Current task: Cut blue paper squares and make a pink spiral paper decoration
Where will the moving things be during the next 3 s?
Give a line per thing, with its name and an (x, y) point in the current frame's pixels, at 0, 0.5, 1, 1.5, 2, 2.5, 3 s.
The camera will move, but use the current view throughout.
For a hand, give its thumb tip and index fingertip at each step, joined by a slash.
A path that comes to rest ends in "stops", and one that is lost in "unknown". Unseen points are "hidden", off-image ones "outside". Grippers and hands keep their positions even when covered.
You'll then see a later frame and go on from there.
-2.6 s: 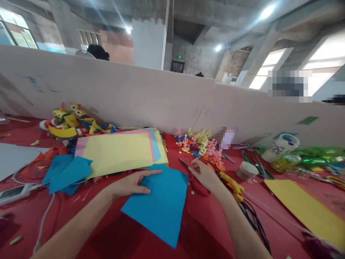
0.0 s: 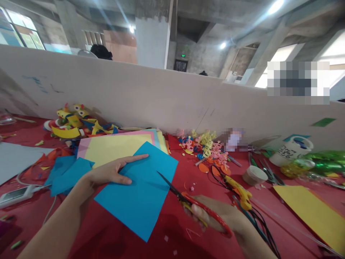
red and yellow scissors: (191, 203) (190, 202) (189, 204) (189, 205) (187, 208) (186, 208) (183, 208)
blue paper sheet: (140, 189) (139, 189) (139, 191) (139, 194) (144, 198) (143, 199) (141, 194)
left hand: (133, 181)/(148, 156) (131, 182)/(147, 155) (130, 183)/(146, 156) (128, 186)/(146, 157) (133, 193)/(151, 161) (134, 193)/(151, 162) (132, 191)/(152, 159)
right hand: (190, 208)/(194, 220) (192, 206)/(195, 217) (192, 210)/(197, 216) (192, 215)/(199, 216) (187, 215)/(189, 237) (187, 216)/(188, 232) (187, 213)/(181, 236)

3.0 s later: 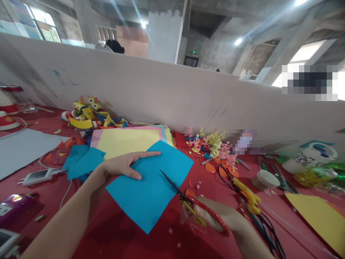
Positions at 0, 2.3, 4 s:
blue paper sheet: (149, 185) (151, 189) (157, 206)
left hand: (142, 180)/(161, 153) (145, 188)/(163, 158) (150, 195)/(171, 161)
right hand: (194, 207)/(185, 228) (189, 208)/(193, 233) (186, 216)/(182, 218)

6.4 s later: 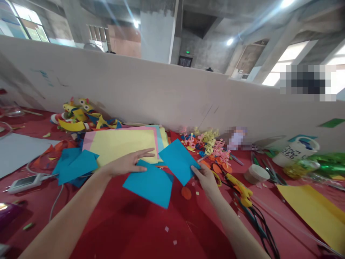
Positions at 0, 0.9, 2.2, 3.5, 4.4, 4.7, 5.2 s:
blue paper sheet: (149, 184) (133, 167) stops
smaller blue paper piece: (179, 161) (174, 181) (173, 181) (173, 182) (174, 197) (174, 199) (170, 195)
left hand: (147, 170)/(155, 149) (168, 173)/(167, 172) (170, 175)/(172, 168) (169, 178)/(171, 170) (173, 181)/(167, 190) (174, 184)/(169, 193) (170, 181)/(165, 189)
right hand: (191, 167)/(192, 167) (195, 164)/(181, 171) (180, 178)/(181, 168) (179, 179)/(181, 169) (174, 182)/(173, 184) (175, 184)/(174, 184) (178, 182)/(179, 186)

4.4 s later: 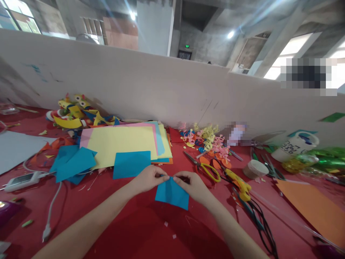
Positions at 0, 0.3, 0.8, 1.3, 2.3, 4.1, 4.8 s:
red and yellow scissors: (203, 168) (203, 168) (203, 168) (203, 168) (203, 168) (188, 187) (184, 191)
smaller blue paper piece: (172, 193) (172, 195) (169, 191) (171, 186) (170, 178) (147, 162) (150, 172)
left hand: (172, 178)/(166, 186) (172, 180)/(168, 189) (169, 177)/(163, 186) (167, 171)/(162, 181) (167, 170)/(169, 171) (141, 168)/(152, 146) (144, 176)/(157, 153)
right hand: (173, 178)/(172, 181) (174, 180)/(173, 180) (176, 178)/(178, 182) (180, 174)/(184, 178) (179, 175)/(177, 178) (185, 186)/(193, 200) (181, 194)/(189, 204)

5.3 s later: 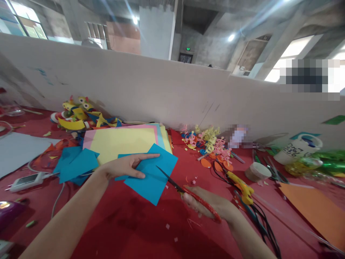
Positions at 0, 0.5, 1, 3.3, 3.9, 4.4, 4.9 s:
red and yellow scissors: (187, 192) (185, 192) (185, 194) (179, 196) (179, 198) (188, 188) (194, 179)
smaller blue paper piece: (151, 173) (150, 174) (150, 176) (154, 186) (156, 191) (157, 191) (142, 164)
left hand: (146, 177)/(159, 155) (144, 177)/(158, 155) (144, 180)/(159, 156) (146, 191)/(165, 163) (149, 195)/(169, 166) (149, 198)/(169, 166) (137, 161)/(144, 152)
right hand: (182, 196)/(190, 206) (181, 196)/(189, 204) (183, 199)/(192, 218) (177, 203)/(184, 208) (175, 206)/(184, 217) unknown

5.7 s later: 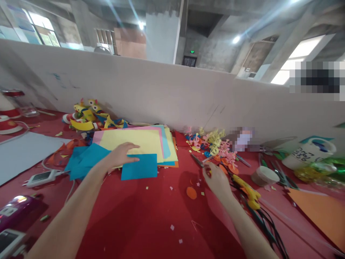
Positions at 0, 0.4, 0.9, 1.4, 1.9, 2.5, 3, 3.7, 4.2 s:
blue paper sheet: (140, 167) (153, 167) (183, 174) (181, 179) (180, 176) (179, 176) (180, 177) (180, 179) (185, 184)
left hand: (138, 158)/(137, 148) (151, 161)/(151, 155) (173, 168)/(174, 169) (168, 163)/(173, 165) (172, 170)/(173, 162) (173, 171)/(173, 162) (173, 171)/(175, 166) (172, 169)/(172, 170) (178, 176)/(176, 180)
right hand: (205, 170)/(203, 166) (193, 171)/(192, 172) (184, 177)/(182, 174) (187, 180)/(179, 177) (184, 177)/(186, 168) (184, 179)/(186, 168) (184, 178)/(186, 168) (184, 180)/(184, 169) (184, 176)/(184, 172)

